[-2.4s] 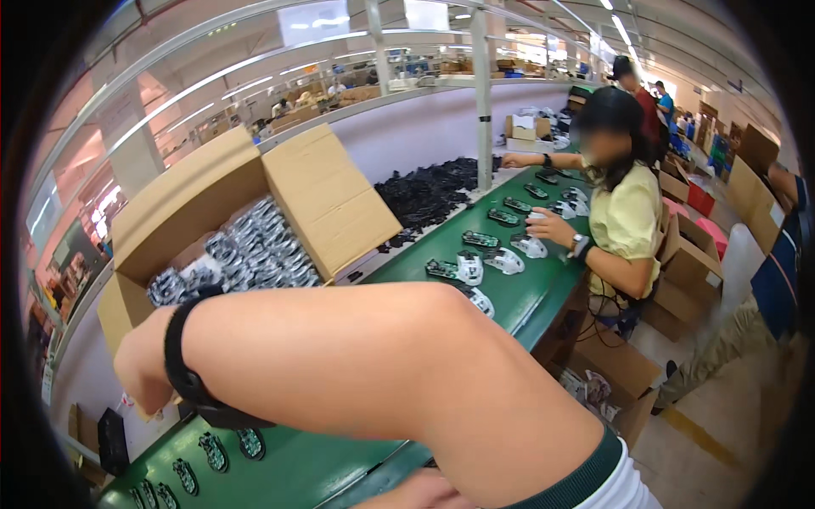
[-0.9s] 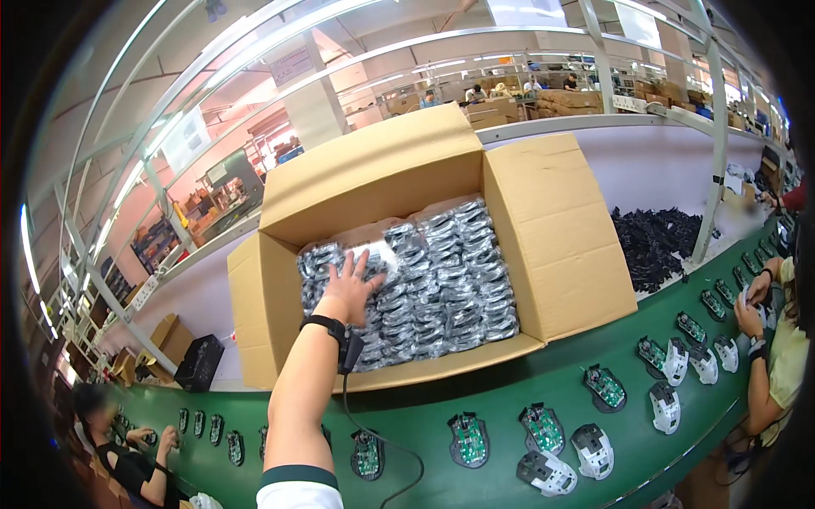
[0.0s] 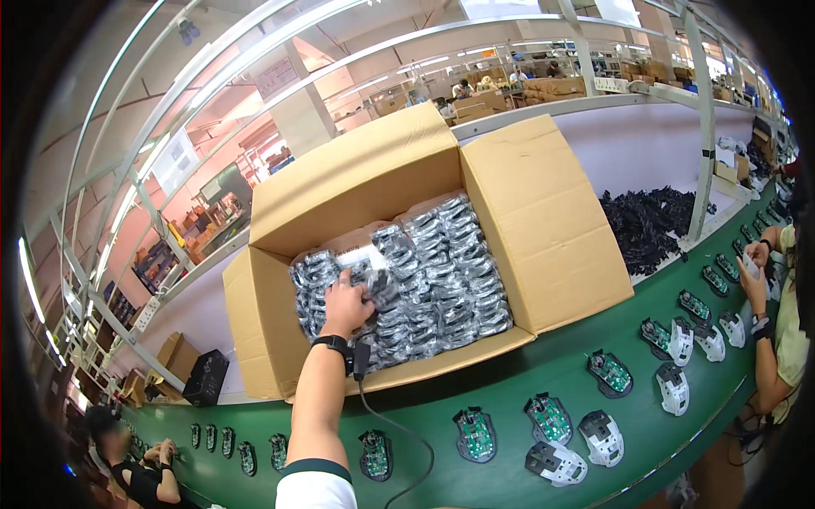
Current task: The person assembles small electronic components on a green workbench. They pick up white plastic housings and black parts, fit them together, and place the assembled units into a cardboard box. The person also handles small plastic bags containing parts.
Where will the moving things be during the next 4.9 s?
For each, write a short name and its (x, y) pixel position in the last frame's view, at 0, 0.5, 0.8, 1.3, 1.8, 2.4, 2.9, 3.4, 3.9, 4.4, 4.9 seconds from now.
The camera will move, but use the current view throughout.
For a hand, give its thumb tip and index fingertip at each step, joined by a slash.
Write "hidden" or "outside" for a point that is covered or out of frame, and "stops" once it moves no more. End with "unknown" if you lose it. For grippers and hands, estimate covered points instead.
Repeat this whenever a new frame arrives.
bunch of bagged black parts: (369, 282) (331, 275) (297, 338) (257, 475) (267, 482) (255, 508) stops
black plastic part: hidden hidden hidden hidden hidden (305, 503) outside outside (363, 506) outside outside
clear plastic bag: hidden hidden hidden hidden hidden (337, 478) (383, 508) (369, 500) (383, 487) (369, 490) (377, 481)
left hand: (371, 308)/(366, 291) (341, 298)/(332, 285) (304, 349)/(303, 330) (261, 480)/(253, 469) (248, 465)/(247, 465) (309, 470)/(319, 478) (374, 499)/(372, 492) (359, 489)/(357, 486) (376, 496)/(374, 490) (342, 482)/(340, 477) (363, 497)/(357, 488)
right hand: outside outside outside outside outside/(382, 499) outside (389, 499)/(384, 481) (392, 489)/(391, 481) (395, 480)/(396, 476) (386, 475)/(384, 472) (398, 475)/(396, 471)

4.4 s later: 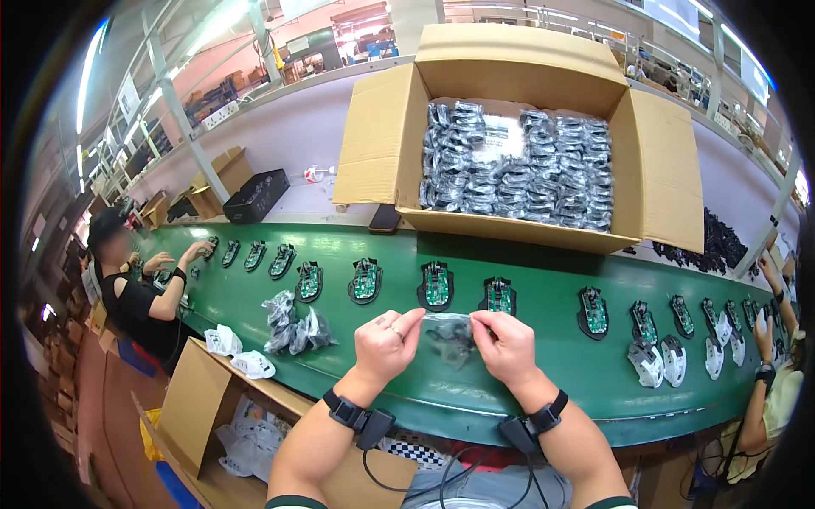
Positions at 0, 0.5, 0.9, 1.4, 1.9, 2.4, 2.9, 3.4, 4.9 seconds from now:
black plastic part: (450, 341) (460, 354) (476, 339) (386, 301) (434, 312) stops
clear plastic bag: (448, 336) (469, 324) (518, 294) (448, 384) (468, 366) (466, 362) (476, 360) (489, 344) (466, 361)
black plastic part: hidden hidden hidden hidden (369, 284) (456, 342) (459, 339) (447, 337) (477, 324)
clear plastic bag: hidden hidden hidden hidden (359, 284) (441, 353) (452, 344) (444, 337) (391, 291)
left hand: (418, 320)/(423, 311) (440, 341)/(449, 323) (473, 381)/(488, 337) (381, 320)/(357, 285) (369, 299)/(360, 277) (437, 329)/(443, 332) (441, 345)/(443, 323) (427, 342)/(426, 331) (367, 291)/(367, 283)
right hand: (474, 323)/(475, 318) (491, 324)/(491, 318) (548, 302)/(546, 301) (458, 378)/(452, 367) (456, 371)/(458, 361) (451, 363)/(455, 340) (457, 357)/(464, 325) (478, 336)/(477, 333) (453, 366)/(457, 322)

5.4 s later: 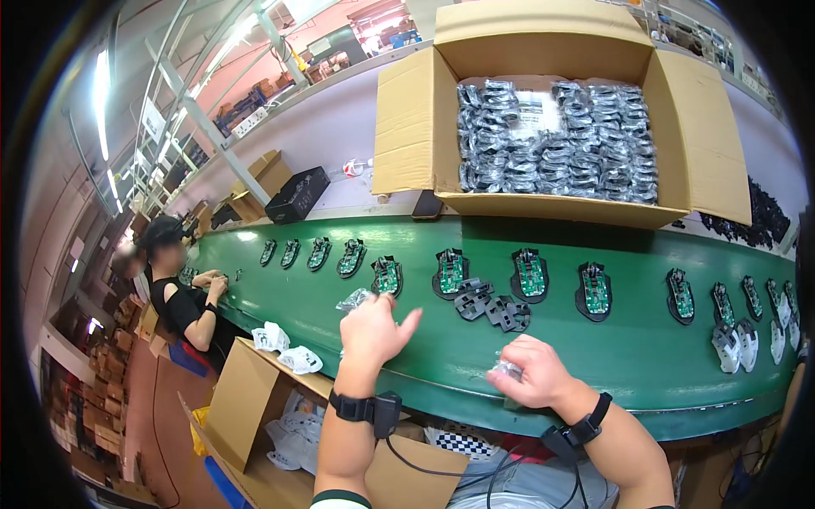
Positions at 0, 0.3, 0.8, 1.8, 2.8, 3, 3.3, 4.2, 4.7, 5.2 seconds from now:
black plastic part: (355, 303) (438, 323) (484, 332) (474, 273) (483, 297) stops
clear plastic bag: (355, 303) (432, 323) (481, 343) (456, 279) (495, 352) (496, 384) (501, 372) hidden hidden hidden
black part in clear bag: hidden hidden hidden hidden hidden hidden hidden (476, 352) (500, 339) (456, 310)
left hand: (409, 310)/(393, 311) (430, 309)/(429, 310) (452, 312)/(453, 309) (431, 297)/(434, 295) (465, 331)/(470, 321) (405, 307)/(394, 297) (387, 295)/(385, 294) (465, 316)/(469, 317) (476, 333)/(478, 321) (423, 290)/(422, 291)
right hand: (501, 371)/(510, 370) (496, 363)/(506, 348) (505, 344)/(506, 343) (510, 343)/(511, 336) (497, 372)/(499, 350) (477, 393)/(503, 382) (494, 371)/(495, 353) (481, 380)/(480, 343) (520, 326)/(521, 319) (503, 345)/(505, 338)

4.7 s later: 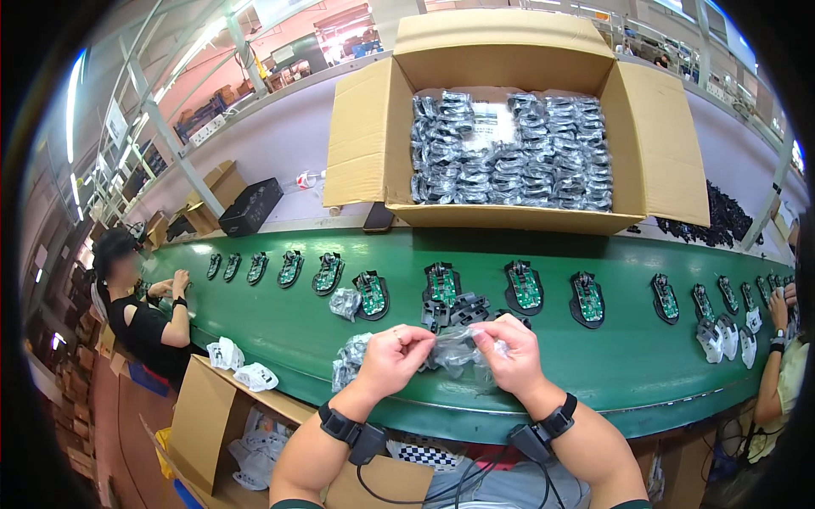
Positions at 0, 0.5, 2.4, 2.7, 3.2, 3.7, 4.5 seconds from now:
black part in clear bag: (455, 350) (408, 324) hidden hidden hidden hidden hidden
black part in clear bag: hidden hidden (444, 349) (445, 348) (447, 359) (469, 317) hidden
left hand: (430, 345)/(430, 333) (374, 304)/(373, 305) (415, 339)/(415, 337) (414, 344)/(422, 318) (414, 336)/(422, 317) (411, 328)/(407, 303) (411, 344)/(407, 333)
right hand: (474, 337)/(474, 330) (458, 357)/(459, 349) (452, 366)/(463, 332) (473, 345)/(473, 324) (482, 343)/(473, 325) (520, 300)/(527, 282) (448, 368)/(457, 340)

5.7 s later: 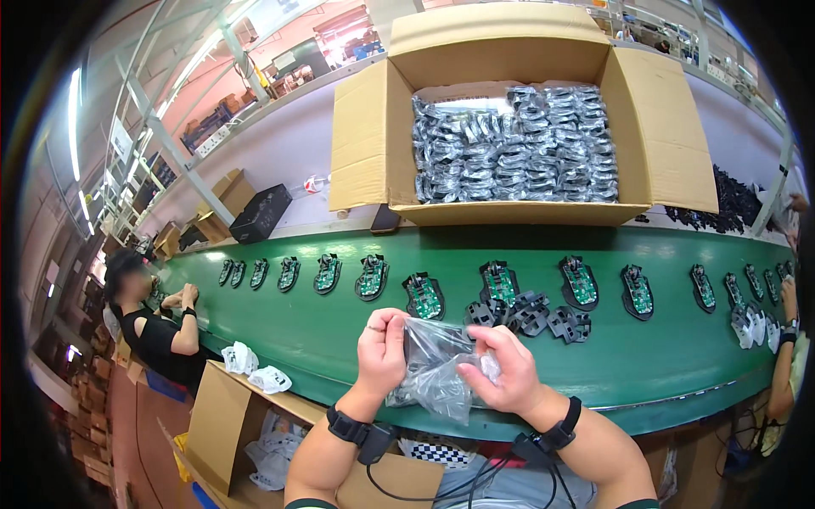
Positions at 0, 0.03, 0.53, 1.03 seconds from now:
black part in clear bag: (436, 356) (435, 356) (456, 341) (457, 343)
left hand: (398, 319)/(404, 319) (399, 317)/(405, 318) (427, 349)/(440, 326) (417, 332)/(423, 315)
right hand: (463, 365)/(465, 339) (462, 369)/(462, 339) (482, 339)/(483, 330) (482, 337)/(480, 328)

